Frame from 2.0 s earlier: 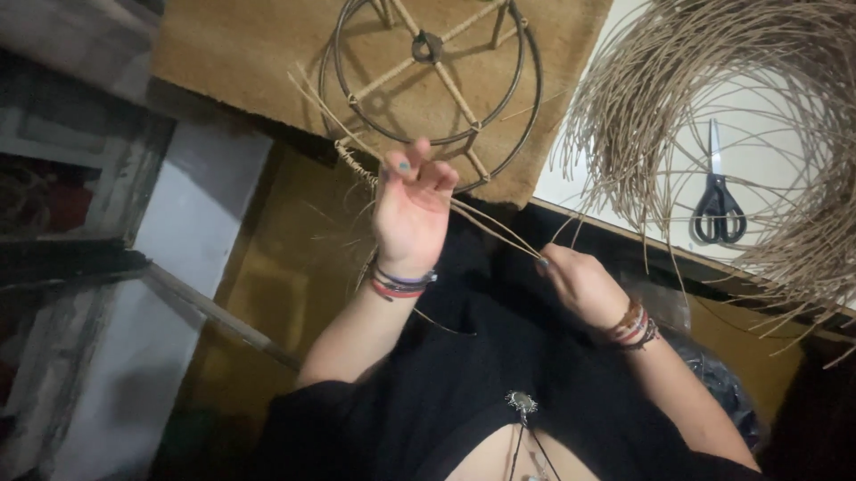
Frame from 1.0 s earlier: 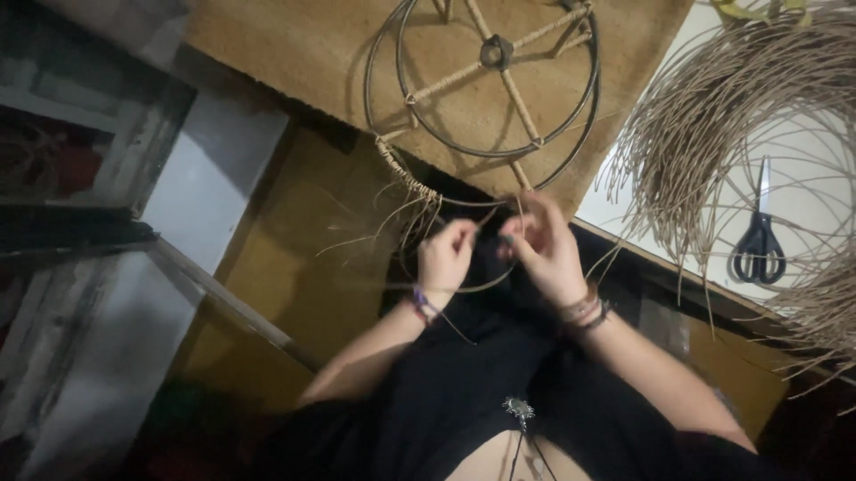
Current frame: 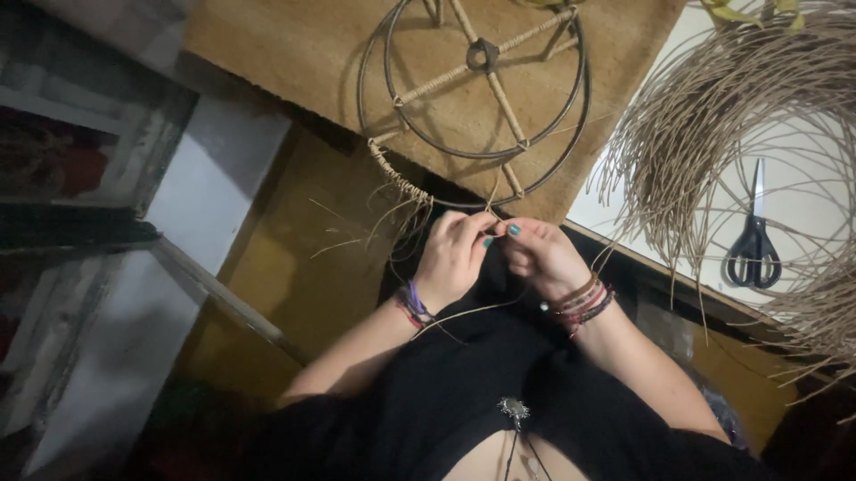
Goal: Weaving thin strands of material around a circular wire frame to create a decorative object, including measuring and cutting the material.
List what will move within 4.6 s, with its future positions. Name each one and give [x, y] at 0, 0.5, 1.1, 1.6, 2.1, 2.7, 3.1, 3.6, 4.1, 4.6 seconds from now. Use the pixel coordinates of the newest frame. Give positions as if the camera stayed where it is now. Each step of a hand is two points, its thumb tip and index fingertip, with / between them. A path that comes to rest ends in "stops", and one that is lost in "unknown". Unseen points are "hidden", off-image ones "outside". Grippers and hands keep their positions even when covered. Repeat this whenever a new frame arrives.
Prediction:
thin tan strand: [488, 306] [477, 327] [466, 217] [458, 214] [463, 241] [467, 267] [463, 263] [411, 281] [393, 283] [393, 283]
left hand: [487, 237]/[495, 221] [483, 237]/[488, 222] [427, 141]/[435, 153] [472, 269]/[468, 287] [463, 214]/[457, 201] [453, 212]/[459, 201] [427, 199]/[440, 189] [400, 225]/[402, 222] [413, 188]/[417, 163] [414, 170]/[351, 135]
right hand: [509, 228]/[495, 230] [493, 228]/[477, 231] [483, 241]/[478, 238] [473, 249]/[456, 243] [464, 268]/[472, 258] [467, 202]/[465, 199] [468, 204]/[465, 199] [426, 208]/[425, 197] [413, 199]/[419, 196] [414, 200]/[421, 194]

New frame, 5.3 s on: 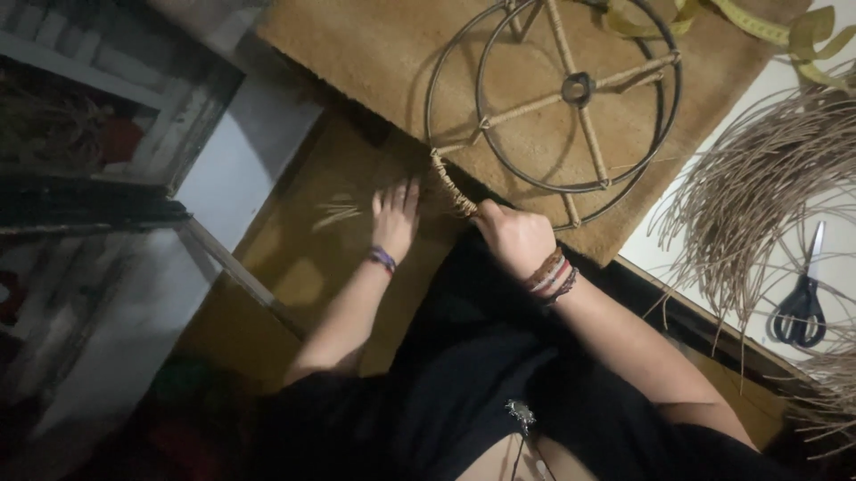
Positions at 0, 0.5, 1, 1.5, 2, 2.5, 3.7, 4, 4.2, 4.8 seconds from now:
thin tan strand: hidden hidden hidden [746, 289] [742, 344] [652, 286] [683, 303] [635, 291] [622, 293] [525, 325]
left hand: [416, 216]/[416, 180] [566, 286]/[582, 275] [760, 326]/[766, 325] [694, 291]/[708, 297] [746, 227]/[766, 241] [586, 119]/[600, 133] [644, 233]/[665, 234] [578, 178]/[594, 176] [558, 181]/[569, 181] [514, 266]/[531, 238]
right hand: [477, 221]/[486, 220] [605, 301]/[597, 285] [747, 291]/[752, 275] [771, 286]/[760, 272] [829, 351]/[796, 351] [779, 371]/[752, 365] [696, 329]/[679, 315] [669, 354]/[651, 345] [647, 345]/[635, 347] [589, 259]/[578, 241]

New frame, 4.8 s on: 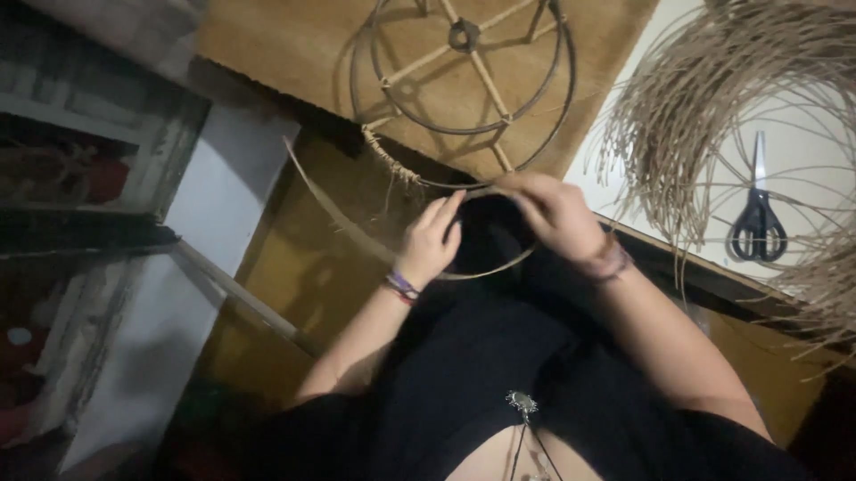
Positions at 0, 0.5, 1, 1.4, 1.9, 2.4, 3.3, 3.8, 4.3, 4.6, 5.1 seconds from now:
thin tan strand: [468, 275] [471, 264] [508, 294] [508, 299] [480, 221] [503, 274] [475, 211] [478, 266] [492, 264] [494, 250] [382, 268]
left hand: [457, 224]/[464, 192] [458, 213]/[463, 204] [484, 180]/[490, 183] [488, 187]/[490, 182] [461, 217]/[464, 209] [467, 192]/[479, 179] [474, 230]/[472, 230] [466, 190]/[486, 196] [467, 205]/[477, 206] [469, 188]/[468, 182] [390, 205]/[389, 202]
right hand: [509, 196]/[497, 181] [485, 209]/[504, 169] [505, 207]/[511, 203] [507, 203]/[497, 205] [498, 205]/[489, 208] [492, 204]/[479, 205] [484, 228]/[461, 217] [487, 227]/[496, 223] [480, 185]/[485, 180] [478, 185]/[482, 180] [485, 189]/[486, 183]

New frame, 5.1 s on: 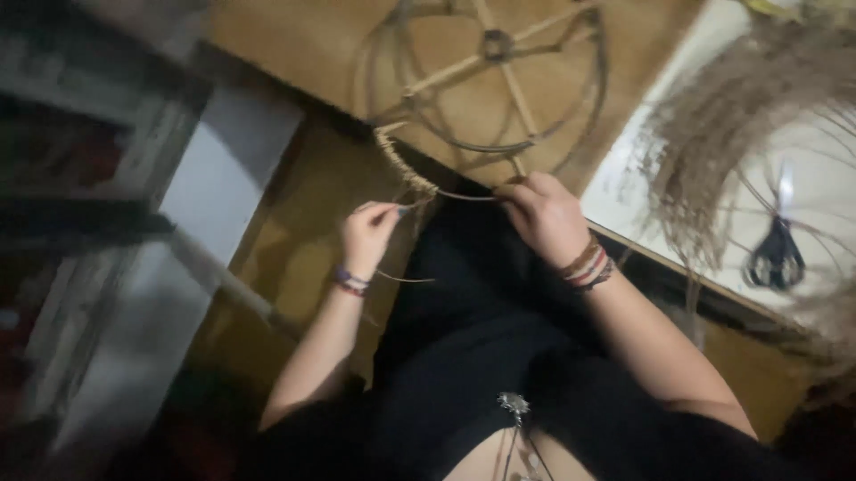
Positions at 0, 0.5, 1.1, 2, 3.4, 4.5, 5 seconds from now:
thin tan strand: [388, 273] [384, 228] stops
thin tan strand: hidden hidden [794, 203] [589, 316] [538, 242] [546, 293] [533, 306]
left hand: [400, 209]/[399, 206] [555, 245]/[568, 240] [684, 250]/[714, 244] [560, 207]/[582, 192] [439, 162]/[457, 152] [491, 255]/[492, 257] [510, 190]/[511, 178]
right hand: [503, 204]/[504, 197] [757, 238]/[752, 229] [807, 189]/[814, 175] [650, 298]/[633, 291] [586, 286]/[579, 290] [519, 239]/[506, 228] [521, 214]/[519, 204]

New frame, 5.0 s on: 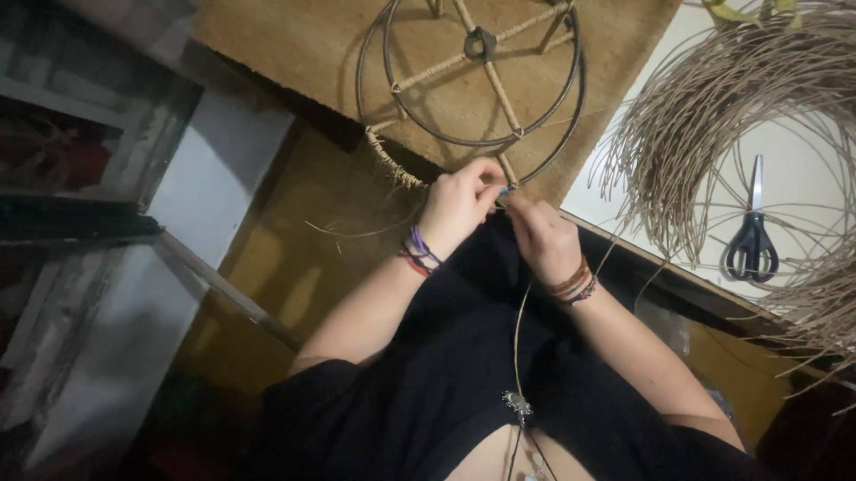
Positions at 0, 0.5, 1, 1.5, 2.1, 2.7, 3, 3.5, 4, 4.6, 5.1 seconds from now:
thin tan strand: [523, 301] [524, 306] [512, 312] [473, 199] [473, 200] [464, 252] [481, 281] [487, 278] [470, 262] [418, 219] [418, 219]
left hand: [498, 189]/[500, 177] [471, 227]/[471, 224] [484, 217]/[493, 205] [451, 143]/[453, 140] [433, 125]/[439, 122] [435, 219]/[455, 208] [459, 190]/[474, 207] [462, 206]/[474, 203] [426, 187]/[430, 180] [464, 265]/[461, 250] [628, 285]/[644, 273]
right hand: [510, 212]/[508, 202] [500, 219]/[489, 220] [488, 217]/[476, 220] [490, 225]/[479, 218] [490, 228]/[480, 223] [465, 231]/[457, 241] [486, 222]/[493, 216] [479, 195]/[485, 190] [475, 194]/[480, 190] [569, 253]/[562, 240] [749, 209]/[757, 190]

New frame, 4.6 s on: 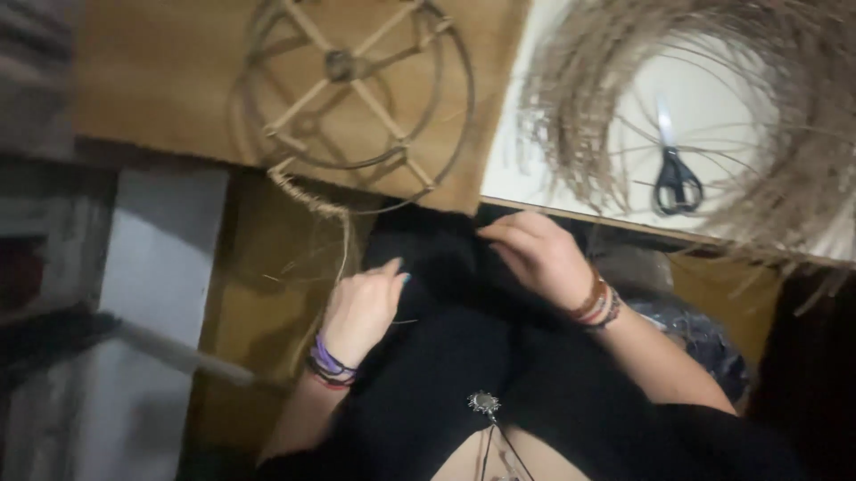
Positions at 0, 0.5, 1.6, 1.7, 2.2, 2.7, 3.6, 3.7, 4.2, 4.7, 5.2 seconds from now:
thin tan strand: hidden [652, 124] [475, 277] [486, 298] [510, 257] [489, 207] [491, 202] [491, 202] [490, 200] [519, 241] [402, 282]
left hand: [404, 279]/[401, 264] [556, 260]/[569, 242] [415, 230]/[433, 223] [448, 226]/[469, 218] [371, 185]/[386, 170] [283, 186]/[294, 174] [286, 187]/[300, 177] [286, 187]/[300, 177] [283, 185]/[298, 175] [377, 186]/[387, 177] [302, 234]/[330, 217]
right hand: [494, 242]/[482, 232] [660, 148]/[661, 128] [568, 228]/[550, 213] [546, 240]/[537, 208] [636, 181]/[623, 170] [712, 165]/[709, 160] [705, 168]/[695, 165] [704, 167]/[693, 165] [705, 169]/[694, 163] [690, 169]/[680, 166] [627, 197]/[603, 186]

